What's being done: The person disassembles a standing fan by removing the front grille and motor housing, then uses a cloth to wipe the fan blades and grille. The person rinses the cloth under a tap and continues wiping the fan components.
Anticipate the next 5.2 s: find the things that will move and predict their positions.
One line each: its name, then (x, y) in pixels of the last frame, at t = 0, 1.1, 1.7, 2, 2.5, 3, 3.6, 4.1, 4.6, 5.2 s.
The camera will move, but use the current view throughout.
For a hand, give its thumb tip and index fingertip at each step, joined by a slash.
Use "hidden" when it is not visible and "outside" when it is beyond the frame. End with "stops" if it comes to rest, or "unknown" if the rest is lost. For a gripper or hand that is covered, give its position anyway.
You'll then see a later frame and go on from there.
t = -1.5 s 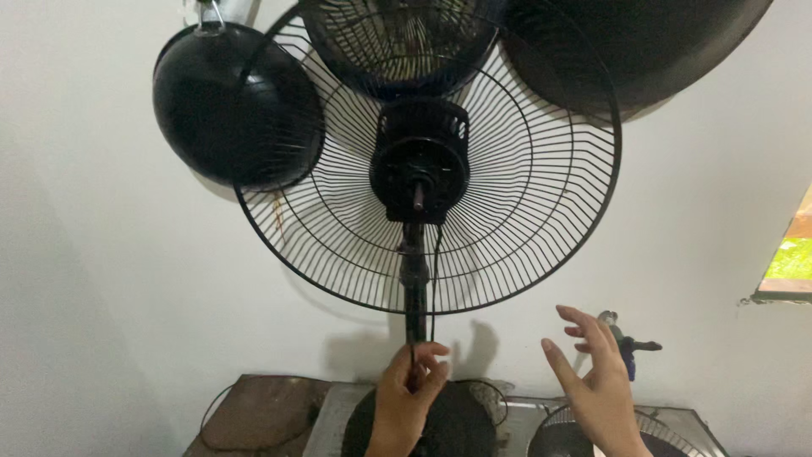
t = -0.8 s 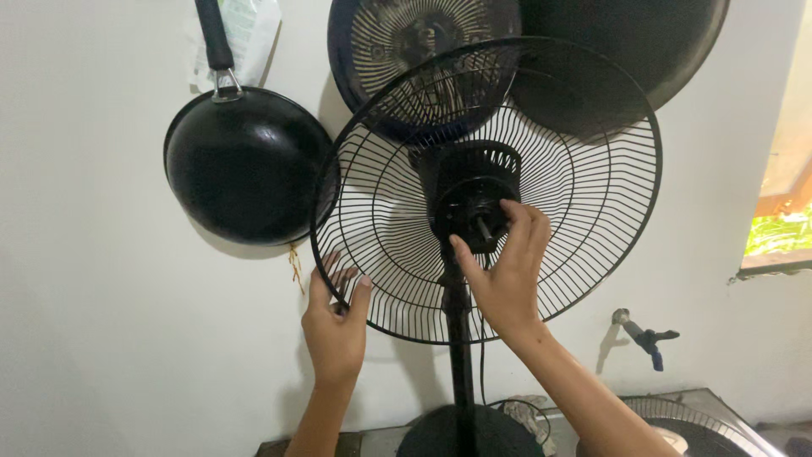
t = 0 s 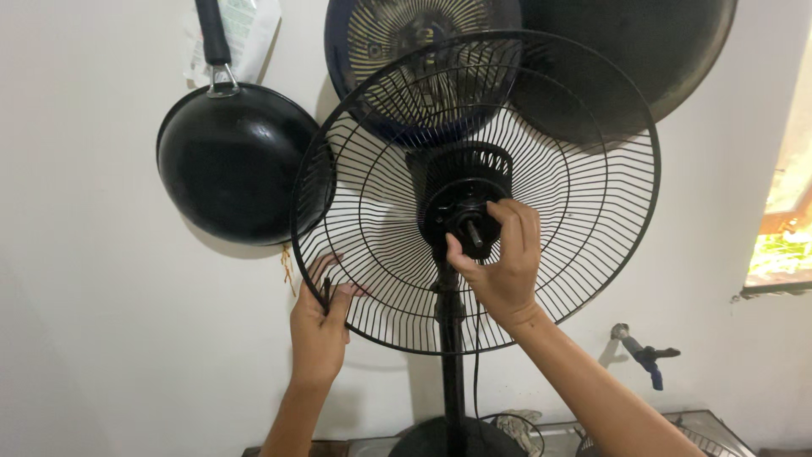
right hand: (450, 236)/(489, 209) (463, 240)/(474, 197) (485, 243)/(454, 205) (491, 229)/(455, 210) (478, 244)/(465, 201) (464, 244)/(476, 202) (445, 232)/(486, 209) (452, 240)/(482, 202) (458, 242)/(473, 200) (486, 233)/(457, 211)

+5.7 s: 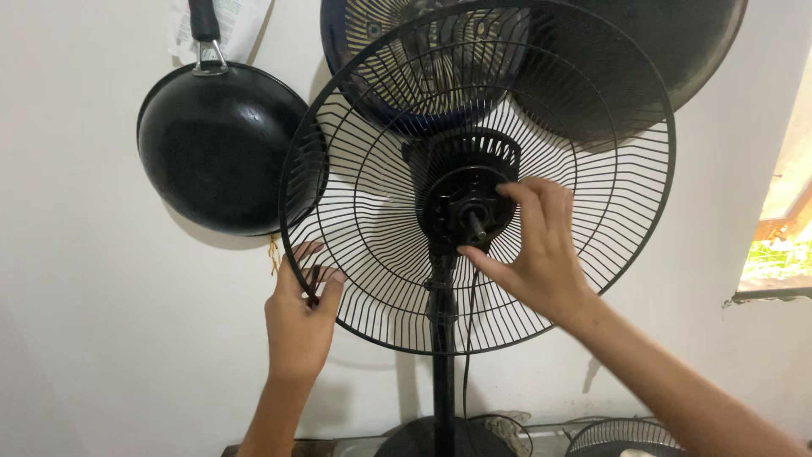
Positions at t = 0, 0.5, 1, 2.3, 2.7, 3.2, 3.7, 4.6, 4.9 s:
thin black stick tool: (313, 283) (417, 301) (454, 274) (448, 261) (442, 265) (451, 275) (464, 282) (456, 269) (452, 270)
left hand: (337, 278)/(317, 250) (421, 268)/(408, 229) (459, 242)/(450, 206) (450, 235)/(452, 195) (449, 240)/(452, 203) (452, 241)/(448, 206) (457, 244)/(441, 215) (458, 241)/(461, 200) (455, 243)/(454, 202)
right hand: (462, 248)/(504, 186) (468, 246)/(499, 199) (472, 246)/(487, 200) (466, 253)/(501, 202) (465, 245)/(490, 204) (468, 242)/(483, 202) (484, 243)/(476, 198) (484, 238)/(493, 195) (485, 243)/(491, 202)

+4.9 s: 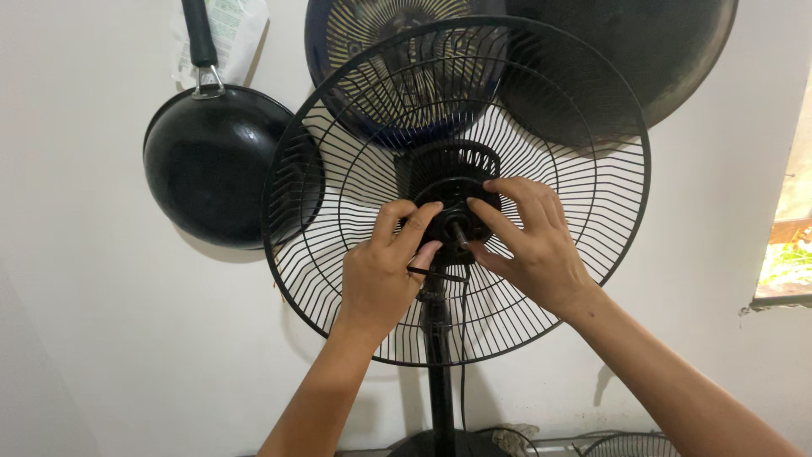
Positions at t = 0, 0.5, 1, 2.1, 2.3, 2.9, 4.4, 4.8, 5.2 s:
thin black stick tool: (436, 274) (435, 282) (452, 284) (456, 268) (453, 271) (439, 275) stops
left hand: (440, 247)/(435, 207) (443, 248)/(425, 214) (450, 245)/(427, 231) (457, 242)/(426, 230) (453, 244)/(428, 222) (445, 250)/(425, 225) (443, 247)/(427, 233) (445, 254)/(429, 199) (442, 250)/(421, 222)
right hand: (471, 247)/(474, 206) (476, 239)/(463, 203) (483, 228)/(482, 191) (485, 225)/(479, 188) (476, 242)/(479, 200) (480, 228)/(475, 192) (462, 248)/(473, 194) stops

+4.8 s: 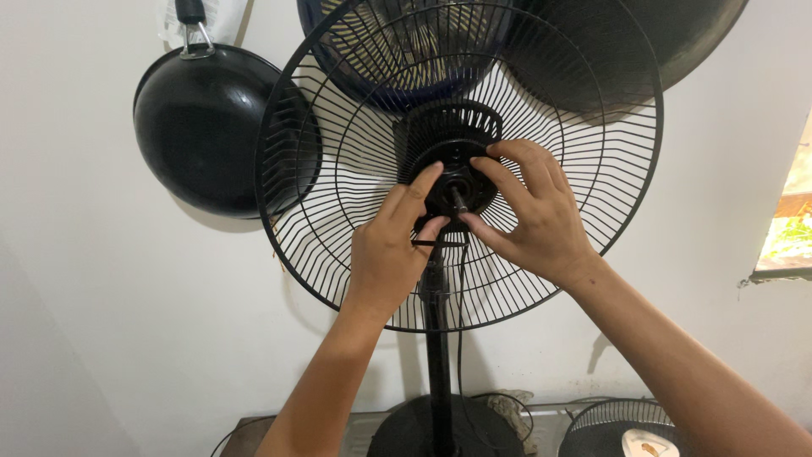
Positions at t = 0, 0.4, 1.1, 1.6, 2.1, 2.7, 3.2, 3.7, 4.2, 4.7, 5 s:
left hand: (447, 223)/(432, 165) (444, 219)/(424, 189) (446, 221)/(429, 195) (447, 220)/(430, 209) (448, 224)/(431, 213) (448, 224)/(429, 189) (450, 224)/(426, 189) (453, 227)/(430, 180) (454, 232)/(435, 178) (458, 230)/(441, 176) (452, 224)/(428, 198)

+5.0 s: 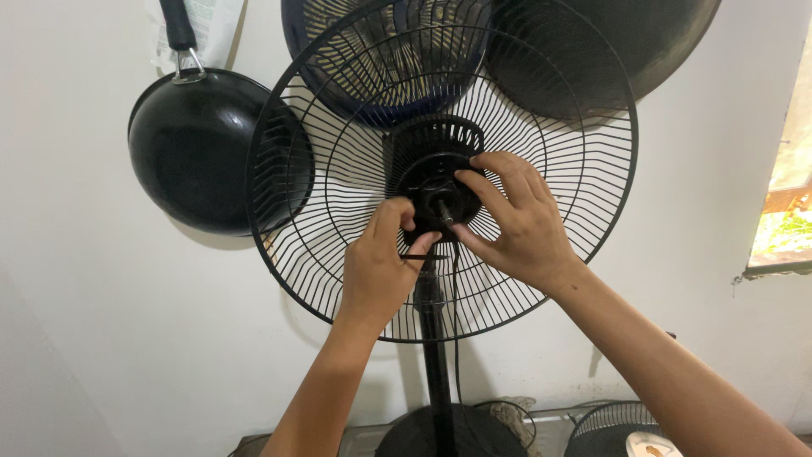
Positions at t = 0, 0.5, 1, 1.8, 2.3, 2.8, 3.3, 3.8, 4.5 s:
black wire rear fan grille: (441, 170) (441, 169) (443, 169) (444, 169) (440, 169) (440, 171) (435, 181) (421, 179) (426, 188)
black plastic grille lock nut: (441, 203) (441, 203) (442, 203) (440, 205) (439, 204) (439, 208) (434, 217) (439, 226) (458, 234)
thin black stick tool: (424, 256) (425, 255) (426, 256) (431, 254) (428, 252) (430, 256) (428, 256) (419, 259) (441, 259)
left hand: (438, 233)/(413, 209) (438, 237)/(410, 188) (441, 240)/(420, 182) (434, 236)/(416, 181) (431, 235)/(413, 186) (429, 238)/(414, 187) (422, 238)/(410, 193) (414, 242)/(399, 191) (429, 233)/(409, 202)
right hand: (457, 225)/(463, 175) (457, 224)/(463, 175) (457, 225)/(463, 175) (451, 225)/(456, 179) (462, 218)/(452, 166) (451, 230)/(449, 181) (458, 222)/(429, 194) (450, 261)/(454, 200) (459, 266)/(476, 206)

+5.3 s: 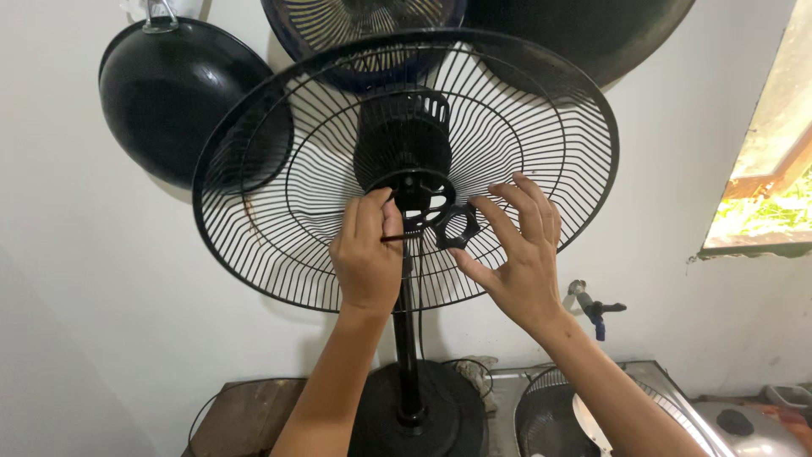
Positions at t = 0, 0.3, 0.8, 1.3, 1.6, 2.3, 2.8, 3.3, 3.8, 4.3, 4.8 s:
black wire rear fan grille: (406, 175) (430, 234) (531, 306) (602, 393) (606, 430) (613, 421) (619, 420) (617, 413) stops
black plastic grille lock nut: (455, 226) (473, 268) (552, 338) (638, 420) (638, 445) (635, 443) (622, 441) (609, 427) hidden hidden hidden
thin black stick tool: (401, 237) (422, 289) (512, 352) (577, 406) hidden hidden hidden (570, 414) (473, 364) (353, 320) (325, 254)
left hand: (388, 198)/(384, 191) (410, 246)/(407, 241) (503, 317)/(496, 307) (569, 385)/(558, 381) (573, 430)/(562, 414) (588, 431)/(582, 419) (591, 432)/(587, 419) (583, 417)/(575, 415) (492, 364)/(482, 380) (379, 315)/(374, 328) (342, 259)/(331, 231)
right hand: (449, 252)/(472, 204) (470, 293)/(493, 248) (547, 362)/(574, 323) (630, 441)/(657, 399) outside/(655, 427) outside/(647, 424) outside/(639, 423) (616, 441)/(640, 413) (531, 346)/(541, 312) (421, 261)/(458, 204) (358, 210)/(445, 132)

